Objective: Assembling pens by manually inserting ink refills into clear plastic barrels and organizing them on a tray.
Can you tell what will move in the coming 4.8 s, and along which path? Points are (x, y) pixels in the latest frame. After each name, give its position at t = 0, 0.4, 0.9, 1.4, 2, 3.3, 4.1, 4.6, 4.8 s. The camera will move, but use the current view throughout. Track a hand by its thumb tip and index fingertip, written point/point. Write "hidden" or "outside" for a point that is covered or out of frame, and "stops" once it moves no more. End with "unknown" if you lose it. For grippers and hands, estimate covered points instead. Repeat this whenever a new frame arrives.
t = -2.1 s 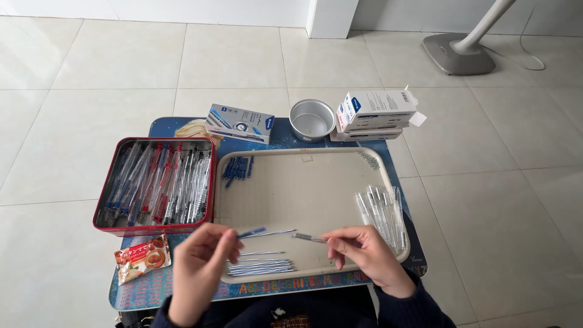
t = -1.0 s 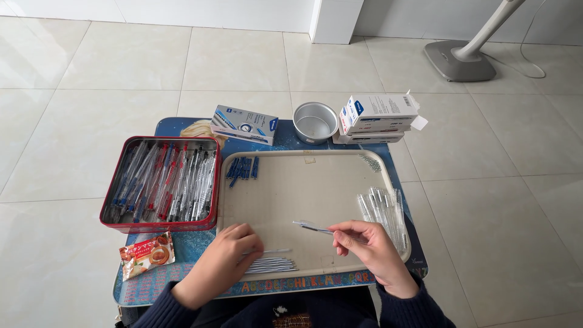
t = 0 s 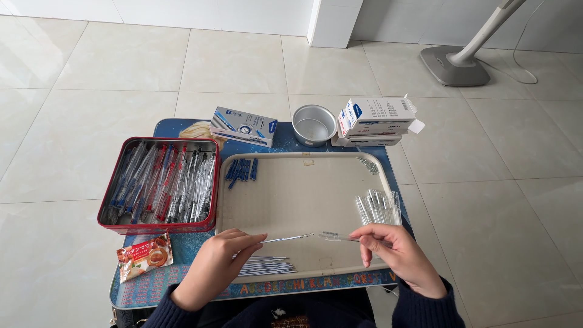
clear pen barrel: (353, 240) (348, 216) (427, 184) (378, 148) (409, 202) hidden hidden hidden hidden
striped ink refill: (281, 240) (285, 244) (261, 245) stops
clear pen barrel: hidden hidden hidden (334, 240) hidden hidden hidden (319, 256) (317, 255)
left hand: (259, 247)/(265, 237) (263, 250)/(271, 240) (233, 256)/(255, 238) (251, 251)/(254, 239) (248, 253)/(252, 241) (166, 186)/(151, 193) (312, 254)/(304, 249) (294, 255)/(298, 246) (292, 253)/(293, 248)
right hand: (361, 238)/(347, 242) (322, 239)/(345, 242) (391, 207)/(420, 218) (362, 172)/(384, 171) (403, 206)/(396, 193) (325, 239)/(330, 231) (319, 229)/(307, 214) (311, 260)/(309, 258) (306, 261)/(303, 254)

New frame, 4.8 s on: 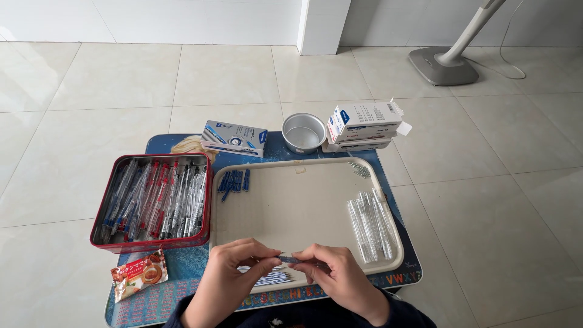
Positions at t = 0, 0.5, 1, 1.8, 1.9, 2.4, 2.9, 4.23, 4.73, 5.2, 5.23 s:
clear pen barrel: (305, 262) (310, 253) (316, 242) (341, 233) (350, 229) (357, 221) (377, 196) (379, 204) hidden hidden hidden
blue pen clicker: hidden (269, 242) (261, 212) (253, 180) stops
striped ink refill: hidden hidden hidden (287, 240) (275, 244) (273, 239) (255, 262) (248, 260) stops
left hand: (280, 263)/(281, 257) (257, 245)/(257, 250) (230, 201)/(239, 198) (261, 250)/(270, 253) (256, 252)/(265, 254) (253, 246)/(259, 241) (225, 271)/(241, 266) (321, 321)/(339, 300) unknown
right hand: (295, 270)/(291, 263) (299, 257)/(290, 246) (305, 245)/(298, 233) (329, 235)/(315, 232) (341, 236)/(330, 228) (327, 236)/(320, 236) (374, 182)/(376, 179) (366, 213)/(376, 208) (340, 238)/(337, 228) (348, 241)/(343, 233) (347, 241)/(342, 234)

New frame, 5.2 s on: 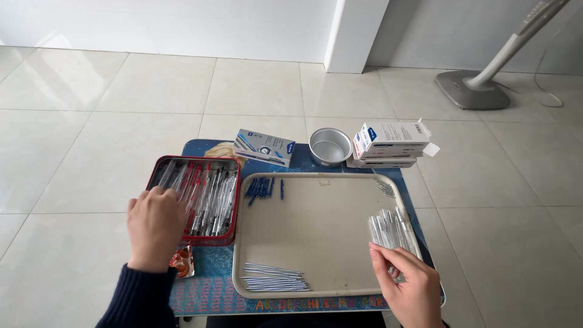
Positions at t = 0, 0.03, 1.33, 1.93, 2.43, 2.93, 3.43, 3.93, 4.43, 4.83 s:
clear pen barrel: hidden hidden (345, 262) (343, 259) (361, 245) (361, 245) (368, 243) (338, 260) (387, 180) (397, 214)
blue pen clicker: hidden hidden hidden (307, 264) (277, 213) (278, 184) (276, 195) stops
striped ink refill: hidden hidden hidden hidden hidden hidden (300, 262) (303, 267) (277, 256) (278, 261)
left hand: (183, 204)/(175, 209) (181, 204)/(173, 208) (303, 274)/(303, 268) (291, 263)/(290, 274) (270, 231)/(271, 237) (270, 206)/(274, 204) (300, 264)/(305, 271) (297, 270)/(304, 267) (281, 258)/(280, 260) (279, 263)/(275, 265)
right hand: (374, 255)/(369, 247) (373, 255)/(367, 247) (339, 264)/(330, 259) (339, 262)/(330, 257) (357, 248)/(353, 243) (352, 248)/(347, 246) (355, 246)/(348, 246) (319, 265)/(319, 274) (375, 188)/(377, 189) (402, 220)/(397, 208)

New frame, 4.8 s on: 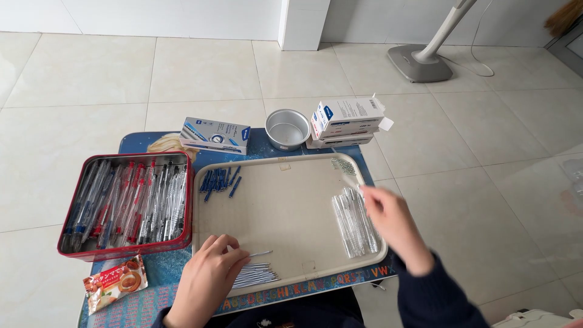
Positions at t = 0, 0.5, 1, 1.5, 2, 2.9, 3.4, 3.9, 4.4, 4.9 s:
clear pen barrel: (361, 191) (366, 206) hidden hidden hidden hidden hidden hidden hidden hidden
clear pen barrel: hidden hidden hidden (234, 211) (292, 267) (300, 255) (299, 251) (297, 236) (334, 220) (346, 220)
blue pen clicker: hidden hidden hidden hidden (267, 273) (252, 258) (217, 184) hidden hidden hidden
striped ink refill: hidden hidden hidden hidden hidden hidden hidden (272, 245) (255, 244) (252, 245)
left hand: (247, 258)/(243, 261) (234, 256)/(233, 253) (104, 205)/(83, 205) (207, 229)/(206, 232) (274, 277)/(272, 266) (235, 259)/(237, 268) (219, 202)/(218, 206) (270, 254)/(272, 242) (242, 255)/(250, 243) (235, 257)/(246, 239)
right hand: (366, 197)/(360, 186) (362, 218)/(368, 212) (331, 227)/(333, 215) (307, 245)/(306, 228) (289, 270)/(285, 261) (291, 261)/(290, 251) (293, 254)/(290, 246) (298, 235)/(285, 242) (329, 225)/(322, 223) (326, 230)/(320, 229)

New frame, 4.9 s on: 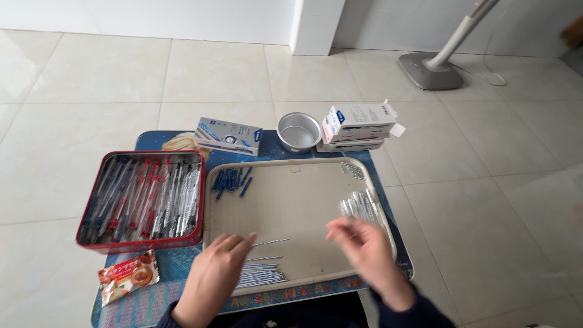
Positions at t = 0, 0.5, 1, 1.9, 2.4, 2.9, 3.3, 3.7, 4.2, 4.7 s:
clear pen barrel: (355, 221) (361, 164) (376, 205) hidden hidden hidden hidden hidden hidden hidden
striped ink refill: (261, 243) (253, 240) (254, 244) (253, 263) (253, 263) hidden hidden hidden hidden hidden
clear pen barrel: hidden hidden hidden hidden hidden (281, 234) (309, 250) (305, 264) (305, 260) (307, 253)
blue pen clicker: hidden hidden hidden hidden hidden hidden (289, 239) (283, 261) (278, 259) (254, 245)
left hand: (244, 254)/(255, 237) (230, 255)/(245, 242) (231, 258)/(243, 250) (127, 215)/(120, 209) (107, 212)/(111, 209) (263, 249)/(258, 250) (281, 250)/(278, 238) (273, 264)/(275, 259) (270, 255)/(264, 264) (240, 249)/(240, 258)
right hand: (335, 230)/(330, 230) (351, 168)/(352, 170) (377, 210)/(371, 202) (335, 245)/(332, 235) (317, 250)/(313, 244) (295, 251)/(292, 240) (303, 251)/(289, 232) (300, 266)/(279, 255) (293, 265)/(281, 247) (297, 259)/(286, 243)

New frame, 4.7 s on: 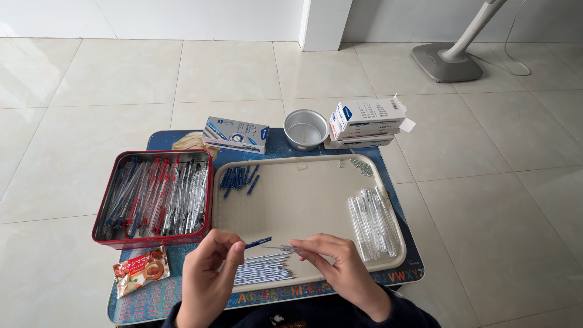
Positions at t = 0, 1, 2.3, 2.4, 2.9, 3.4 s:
clear pen barrel: (310, 251) (314, 241) (325, 238) (322, 241) (349, 251) (373, 194)
striped ink refill: hidden (288, 241) (260, 251) hidden hidden hidden
left hand: (242, 246)/(243, 254) (286, 250)/(293, 238) (261, 258)/(263, 245) (283, 261)/(284, 243) (289, 255)/(289, 256) (277, 246)/(278, 240)
right hand: (300, 256)/(288, 240) (317, 238)/(297, 237) (323, 244)/(310, 233) (321, 246)/(308, 234) (328, 257)/(320, 238) (357, 191)/(356, 189)

